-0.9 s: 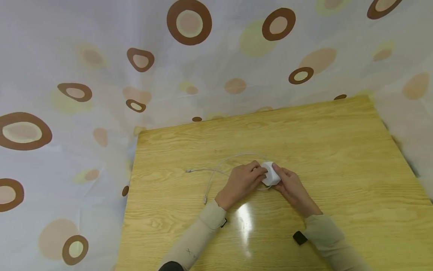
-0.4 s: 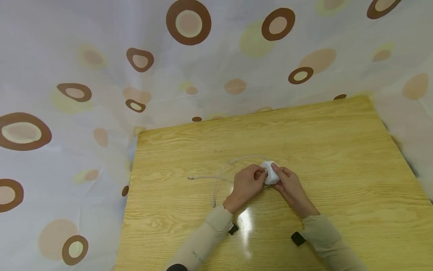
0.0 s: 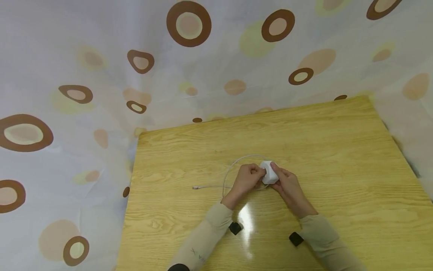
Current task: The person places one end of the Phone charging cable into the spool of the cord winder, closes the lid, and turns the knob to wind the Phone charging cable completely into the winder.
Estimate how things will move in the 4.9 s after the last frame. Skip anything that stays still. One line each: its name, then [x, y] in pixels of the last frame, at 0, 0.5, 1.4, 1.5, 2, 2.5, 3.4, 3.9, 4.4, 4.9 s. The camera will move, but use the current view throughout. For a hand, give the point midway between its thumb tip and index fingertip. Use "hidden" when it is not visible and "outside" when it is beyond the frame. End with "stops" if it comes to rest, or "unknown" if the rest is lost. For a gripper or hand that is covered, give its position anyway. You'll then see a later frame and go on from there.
white phone charging cable: [242, 157] [249, 156] [258, 158] [257, 158] [258, 201] [258, 202] [268, 202] [270, 201] [270, 196] [272, 193]

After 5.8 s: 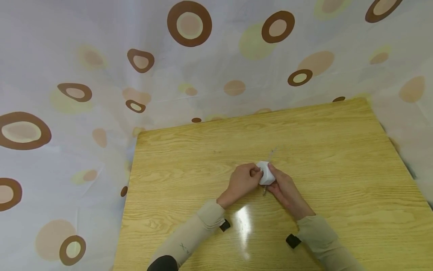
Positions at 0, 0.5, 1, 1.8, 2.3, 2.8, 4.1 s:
white hexagonal cord winder: [265, 173] [264, 174] [262, 175] [264, 173] [263, 175] [253, 173] hidden
white phone charging cable: [265, 190] [264, 189] [262, 190] [264, 188] [263, 190] [263, 164] hidden
left hand: [265, 172] [261, 171] [262, 172] [260, 170] [263, 174] [254, 166] unknown
right hand: [270, 164] [270, 164] [268, 165] [271, 163] [269, 164] [265, 172] unknown

